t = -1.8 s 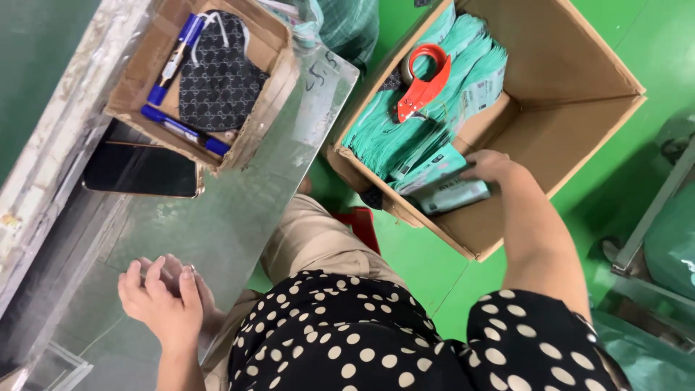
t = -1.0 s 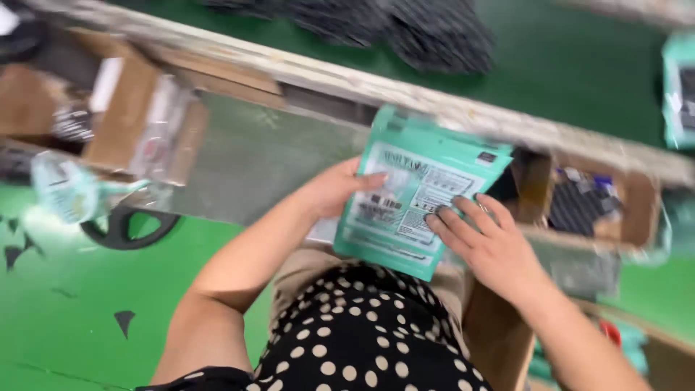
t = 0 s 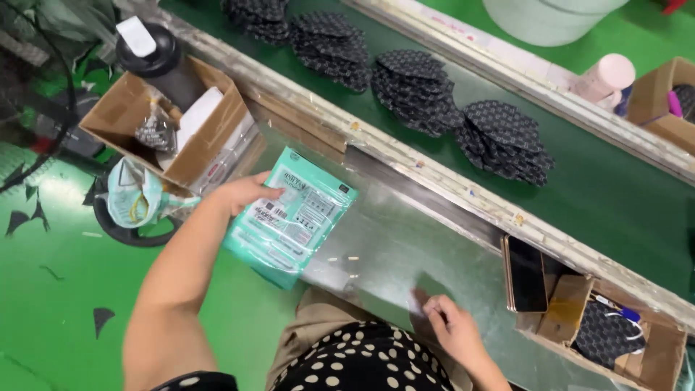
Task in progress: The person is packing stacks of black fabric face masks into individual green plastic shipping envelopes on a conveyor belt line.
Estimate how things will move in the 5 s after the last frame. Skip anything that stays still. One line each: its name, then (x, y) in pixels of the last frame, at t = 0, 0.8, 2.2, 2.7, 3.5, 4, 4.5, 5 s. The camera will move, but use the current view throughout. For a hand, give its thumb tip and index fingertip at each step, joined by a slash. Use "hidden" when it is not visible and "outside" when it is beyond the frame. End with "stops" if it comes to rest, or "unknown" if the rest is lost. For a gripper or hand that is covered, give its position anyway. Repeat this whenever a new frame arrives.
stack of green plastic envelopes: (291, 217) (314, 206) stops
stack of black face masks: (503, 141) (503, 141) (503, 141) (503, 141) (528, 273) (420, 286) (432, 282) (423, 302)
left hand: (281, 192)/(289, 182) (393, 287)/(403, 283) unknown
right hand: (429, 309)/(430, 307) (398, 292)/(401, 280) (492, 275)/(499, 263) (657, 194)/(694, 205) (531, 294)/(569, 263) (437, 341)/(506, 290) (415, 318)/(447, 284) (418, 318)/(427, 289)

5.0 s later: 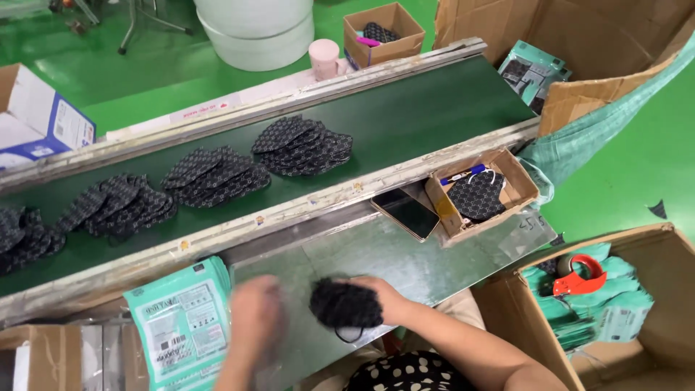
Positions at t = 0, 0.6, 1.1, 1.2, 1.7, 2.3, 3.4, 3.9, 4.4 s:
single green plastic envelope: hidden (179, 325) (173, 331) (170, 326) (289, 285) (317, 323) (333, 325) (323, 329) (325, 321)
stack of black face masks: (345, 304) (367, 279) (344, 290) (344, 292) (349, 257) (319, 304) (331, 329) (321, 337) (323, 327)
left hand: (273, 302)/(273, 285) (187, 301)/(167, 294) (172, 294)/(163, 298) (176, 295)/(168, 297) (311, 331)/(320, 315) (303, 284)/(302, 283) (315, 305)/(311, 293) (310, 310)/(307, 298) (306, 303)/(303, 295)
right hand: (353, 319)/(339, 293) (361, 301)/(357, 287) (353, 295)/(343, 280) (353, 289)/(347, 270) (345, 282)/(341, 274) (342, 313)/(332, 299) (332, 301)/(326, 292) (322, 308)/(316, 300) (339, 302)/(335, 294)

